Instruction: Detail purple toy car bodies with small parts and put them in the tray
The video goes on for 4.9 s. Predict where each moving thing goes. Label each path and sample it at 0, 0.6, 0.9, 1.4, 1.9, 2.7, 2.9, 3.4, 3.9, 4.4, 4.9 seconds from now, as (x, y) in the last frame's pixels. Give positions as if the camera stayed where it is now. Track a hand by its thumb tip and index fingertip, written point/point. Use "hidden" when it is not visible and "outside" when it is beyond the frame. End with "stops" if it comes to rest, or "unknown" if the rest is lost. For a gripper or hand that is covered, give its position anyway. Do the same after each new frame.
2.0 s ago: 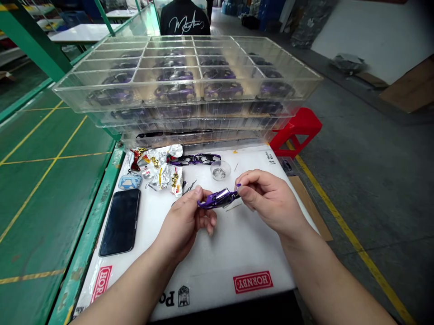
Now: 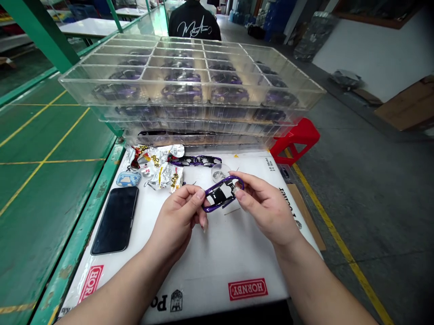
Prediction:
purple toy car body: (223, 193) (220, 194) (219, 195) (222, 195) (223, 194) (223, 197) (222, 198) (225, 201) (226, 202) (226, 203) (232, 210)
left hand: (209, 191)/(205, 200) (211, 191)/(204, 202) (210, 192)/(201, 201) (209, 191)/(205, 201) (213, 207)/(209, 186) (215, 209)/(215, 191) (215, 209)/(215, 192) (221, 214)/(218, 195) (219, 216)/(217, 198) (222, 220)/(216, 199) (226, 228)/(222, 204)
right hand: (234, 191)/(230, 175) (230, 193)/(226, 181) (228, 195)/(222, 184) (239, 183)/(232, 176) (244, 186)/(239, 188) (245, 191)/(238, 190) (244, 193)/(237, 191) (248, 190)/(240, 191) (253, 189)/(240, 193) (229, 223)/(229, 187) (230, 232)/(232, 196)

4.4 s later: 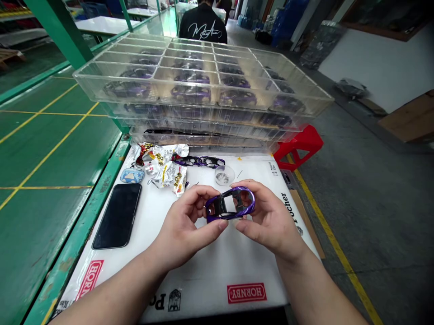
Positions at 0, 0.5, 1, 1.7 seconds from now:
purple toy car body: (230, 204) (236, 212) (240, 217) (234, 207)
left hand: (225, 221)/(220, 199) (229, 229)/(226, 205) (233, 236)/(229, 208) (229, 223)/(224, 202)
right hand: (232, 225)/(234, 189) (234, 233)/(237, 198) (236, 237)/(238, 203) (238, 228)/(237, 188)

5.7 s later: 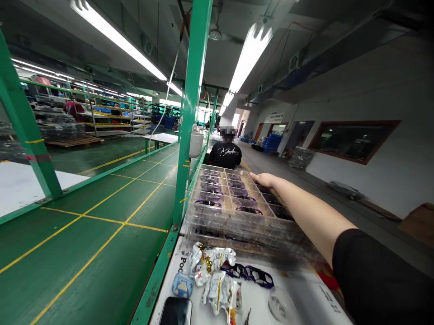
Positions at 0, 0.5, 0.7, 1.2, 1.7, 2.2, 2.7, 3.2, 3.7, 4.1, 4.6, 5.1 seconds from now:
purple toy car body: hidden (298, 179) (308, 318) outside outside outside outside outside outside outside outside outside
right hand: (248, 176)/(252, 175) (298, 186)/(293, 183) outside/(316, 316) outside outside outside outside outside outside outside outside outside

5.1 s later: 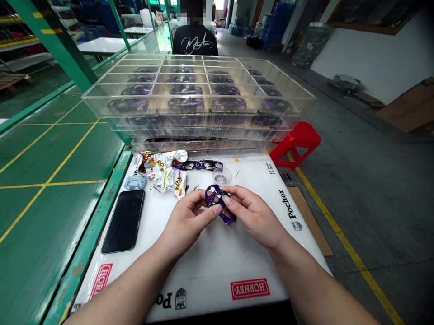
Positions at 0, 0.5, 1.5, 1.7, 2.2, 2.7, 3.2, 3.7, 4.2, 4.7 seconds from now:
thin wooden toothpick: (237, 175) (237, 175) (237, 175) (237, 175) (237, 175) (237, 175) (238, 171) (227, 174) stops
left hand: (224, 207)/(221, 202) (218, 204)/(216, 203) (218, 196)/(216, 200) (223, 204)/(218, 199) (221, 204)/(219, 201) (222, 203)/(221, 202) (220, 200)/(221, 201) stops
right hand: (223, 197)/(217, 193) (222, 205)/(218, 201) (244, 172)/(243, 176) (255, 167)/(255, 171) (255, 149)/(254, 155) (244, 169)/(241, 171) (243, 169)/(240, 171) (232, 171)/(230, 174) stops

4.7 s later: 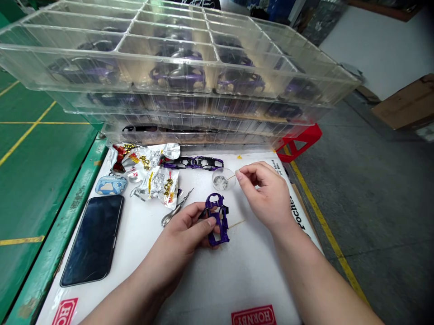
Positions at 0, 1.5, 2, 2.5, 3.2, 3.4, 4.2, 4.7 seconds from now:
thin wooden toothpick: (232, 177) (227, 196) (225, 198) (225, 199) (225, 199) (225, 199) (232, 178) (229, 181)
right hand: (240, 173)/(238, 178) (236, 189)/(238, 194) (235, 191)/(235, 196) (234, 192)/(235, 197) (234, 193)/(235, 197) (235, 193)/(235, 198) (241, 174)/(240, 178) (237, 178)/(235, 180)

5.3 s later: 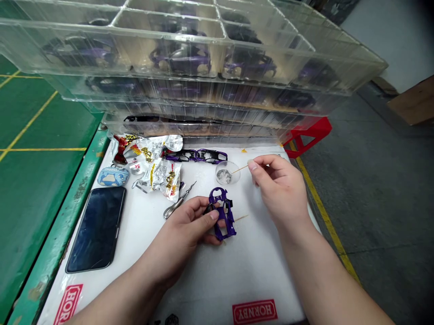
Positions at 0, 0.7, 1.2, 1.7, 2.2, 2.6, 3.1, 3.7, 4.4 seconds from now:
purple toy car body: (222, 214) (224, 216) (223, 215) (223, 216) (224, 216) (223, 216) (225, 215) (225, 215) (231, 224)
thin wooden toothpick: (240, 169) (222, 197) (219, 200) (219, 201) (219, 200) (247, 172) (248, 171) hidden hidden
left hand: (223, 209)/(223, 210) (227, 214)/(223, 212) (228, 214)/(225, 213) (227, 214)/(225, 213) (228, 214)/(225, 213) (228, 214)/(225, 212) (231, 215)/(224, 209) (230, 215)/(222, 209) (233, 223)/(228, 212)
right hand: (249, 163)/(251, 165) (231, 188)/(233, 191) (227, 190)/(228, 193) (227, 191)/(228, 194) (227, 190)/(228, 193) (257, 166)/(259, 168) (254, 168)/(251, 170) (251, 167)/(252, 158) (231, 192)/(230, 192)

